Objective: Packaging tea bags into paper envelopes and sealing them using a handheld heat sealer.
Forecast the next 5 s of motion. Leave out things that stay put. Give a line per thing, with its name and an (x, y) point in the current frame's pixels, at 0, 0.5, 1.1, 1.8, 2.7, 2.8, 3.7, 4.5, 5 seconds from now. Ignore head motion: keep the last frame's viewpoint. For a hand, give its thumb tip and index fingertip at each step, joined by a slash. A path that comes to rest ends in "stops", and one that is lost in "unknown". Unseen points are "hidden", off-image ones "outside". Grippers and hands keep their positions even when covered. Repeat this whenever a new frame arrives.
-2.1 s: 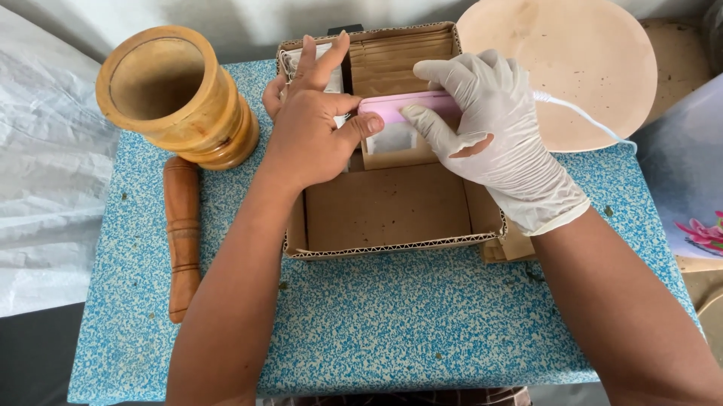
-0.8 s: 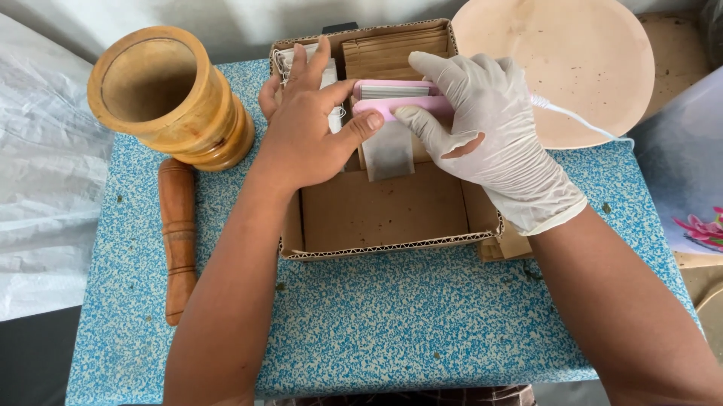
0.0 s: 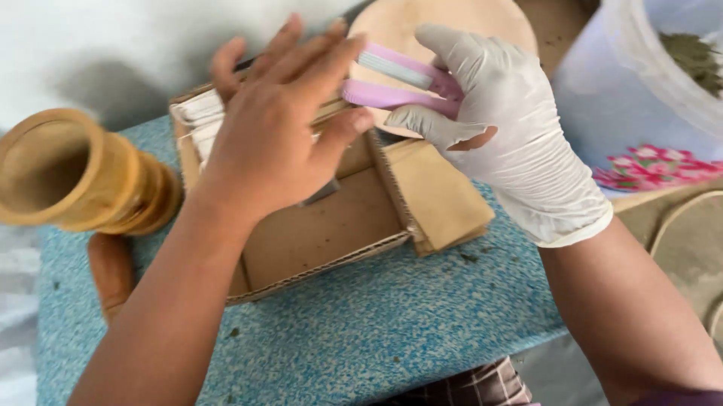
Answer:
pink handheld heat sealer: (420, 88) (524, 163) (503, 178) hidden (526, 191) stops
brown paper envelope: (438, 192) (438, 192) (449, 214) (480, 124) (274, 138) (253, 130) (271, 142) (251, 133) (253, 133)
left hand: (366, 112)/(358, 42) (475, 204)/(466, 142) (442, 206)/(456, 162) (453, 100)/(444, 100) (312, 175)/(269, 84) (315, 164)/(250, 66) (187, 108)/(100, 55) (305, 165)/(223, 77) (315, 166)/(226, 83)
right hand: (387, 117)/(427, 34) (503, 189)/(542, 164) (477, 175)/(501, 169) (476, 164)/(480, 171) (277, 122)/(277, 126) (279, 117)/(268, 102) (283, 90)/(264, 44) (269, 113)/(260, 52) (271, 105)/(267, 72)

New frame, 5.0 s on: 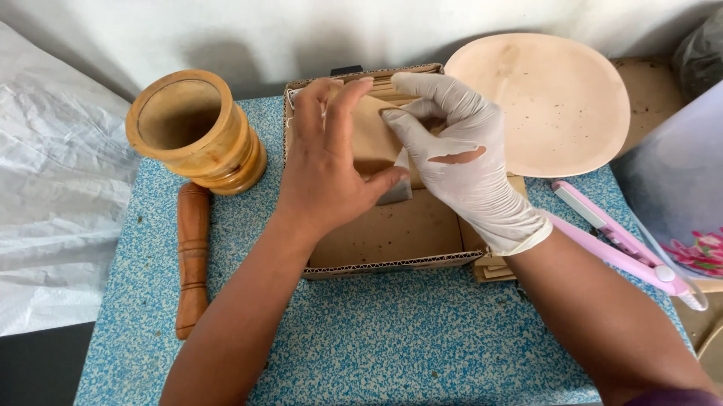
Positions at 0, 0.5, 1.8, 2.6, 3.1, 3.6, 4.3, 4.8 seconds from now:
brown paper envelope: (372, 133) (372, 132) (365, 138) (364, 133) (368, 139) (358, 118) (358, 131) (357, 126)
left hand: (406, 174)/(366, 86) (389, 169)/(375, 92) (376, 156)/(355, 117) (360, 171)/(366, 102) (358, 171)/(365, 91) (363, 170)/(336, 76) (400, 183)/(349, 91) (389, 169)/(346, 90)
right hand: (392, 112)/(398, 84) (394, 129)/(379, 84) (370, 135)/(371, 124) (375, 142)/(379, 128) (380, 125)/(382, 128) (364, 133)/(356, 126) (362, 144)/(365, 161) (364, 141)/(365, 145)

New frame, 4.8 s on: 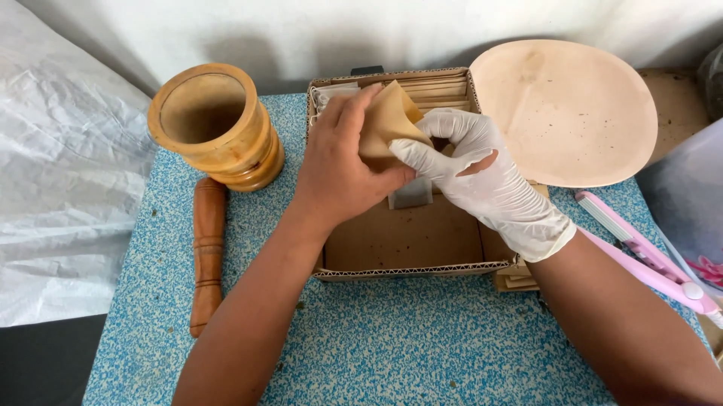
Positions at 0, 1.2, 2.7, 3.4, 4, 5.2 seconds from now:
white filled tea bag: (412, 193) (412, 193) (412, 193) (412, 193) (411, 184) (439, 107)
brown paper envelope: (389, 126) (392, 128) (376, 125) (382, 131) (384, 135) (393, 150)
left hand: (417, 172)/(379, 89) (415, 177)/(379, 101) (415, 155)/(356, 83) (427, 174)/(369, 80) (423, 173)/(371, 90) (430, 196)/(385, 101)
right hand: (396, 142)/(396, 146) (396, 144)/(395, 136) (430, 141)/(413, 119) (444, 153)/(448, 150) (425, 152)/(431, 149) (444, 98)/(466, 69)

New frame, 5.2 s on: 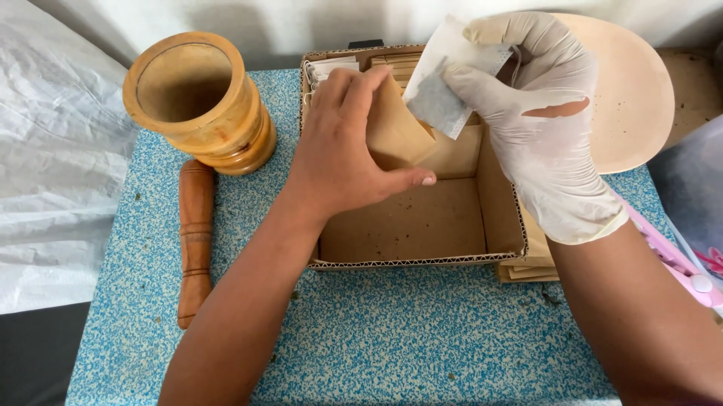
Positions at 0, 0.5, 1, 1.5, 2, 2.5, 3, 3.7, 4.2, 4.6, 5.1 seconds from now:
white filled tea bag: (452, 79) (442, 78) (428, 79) (440, 146) hidden hidden hidden hidden hidden hidden hidden
brown paper envelope: (395, 130) (399, 136) (396, 134) (395, 124) (388, 122) (384, 113) (391, 114) (391, 119) stops
left hand: (434, 181)/(388, 74) (429, 188)/(392, 77) (433, 179)/(385, 87) (431, 172)/(377, 75) (434, 171)/(378, 78) (425, 151)/(362, 62) (430, 164)/(363, 53) (424, 157)/(374, 55) (425, 170)/(388, 64) (419, 151)/(404, 81) (419, 150)/(388, 82)
right hand: (454, 71)/(481, 38) (436, 77)/(472, 48) (415, 94)/(440, 64) (441, 76)/(443, 38) (412, 122)/(399, 53) (411, 113)/(428, 50) (414, 101)/(434, 69) (403, 107)/(419, 103) (403, 129)/(403, 122) (405, 124)/(403, 127) (415, 112)/(408, 107)

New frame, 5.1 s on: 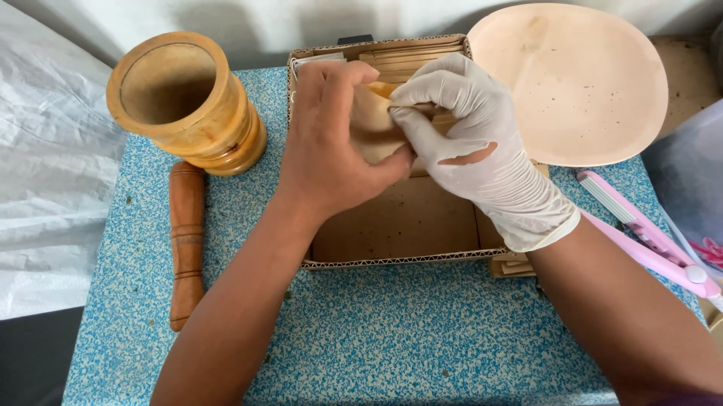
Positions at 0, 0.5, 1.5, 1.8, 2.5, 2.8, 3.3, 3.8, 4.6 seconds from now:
pink handheld heat sealer: (644, 232) (644, 232) (644, 232) (644, 232) (644, 232) (663, 240) (676, 245) outside (645, 50)
brown paper envelope: (376, 118) (396, 139) (406, 134) (505, 130) stops
left hand: (408, 146)/(373, 79) (401, 128)/(390, 112) (378, 128)/(371, 96) (376, 120)/(364, 89) (443, 163)/(415, 53) (519, 156)/(526, 80) (585, 251)/(644, 202) (632, 228)/(663, 196) (481, 126)/(516, 3)
right hand: (402, 108)/(394, 103) (417, 113)/(411, 119) (428, 123)/(422, 74) (426, 119)/(424, 56) (437, 141)/(421, 67) (541, 126)/(563, 71) (610, 261)/(643, 213) (637, 245)/(666, 202) (504, 121)/(527, 40)

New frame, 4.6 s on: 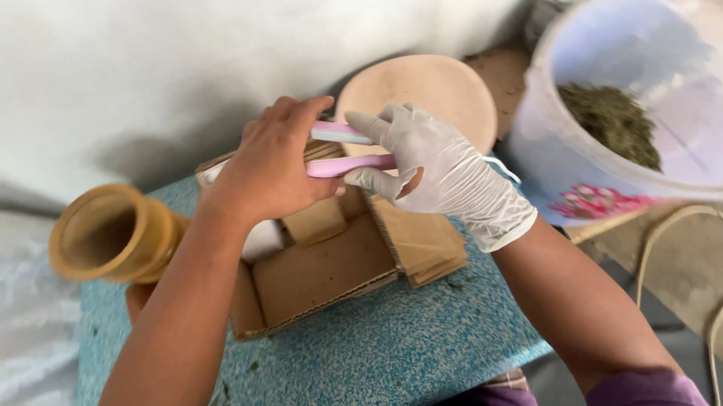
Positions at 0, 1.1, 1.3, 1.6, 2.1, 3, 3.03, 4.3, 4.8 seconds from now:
pink handheld heat sealer: (356, 152) (291, 167) (281, 177) (276, 181) (280, 184) (278, 182) (278, 182) (278, 196) (284, 192)
brown paper envelope: (314, 221) (283, 206) (279, 213) (273, 222) (277, 224) (278, 224) (278, 224) (268, 236) (273, 235)
left hand: (339, 187)/(328, 102) (265, 188)/(233, 180) (266, 187)/(230, 187) (280, 195)/(241, 184) (288, 198)/(240, 188) (289, 199)/(245, 187) (289, 199)/(246, 186) (296, 207)/(277, 173) (297, 203)/(279, 171)
right hand: (353, 180)/(346, 122) (309, 173)/(298, 146) (300, 174)/(295, 158) (297, 174)/(290, 157) (295, 169)/(320, 174) (292, 168)/(326, 177) (296, 168)/(327, 179) (288, 177)/(321, 183) (296, 172)/(335, 184)

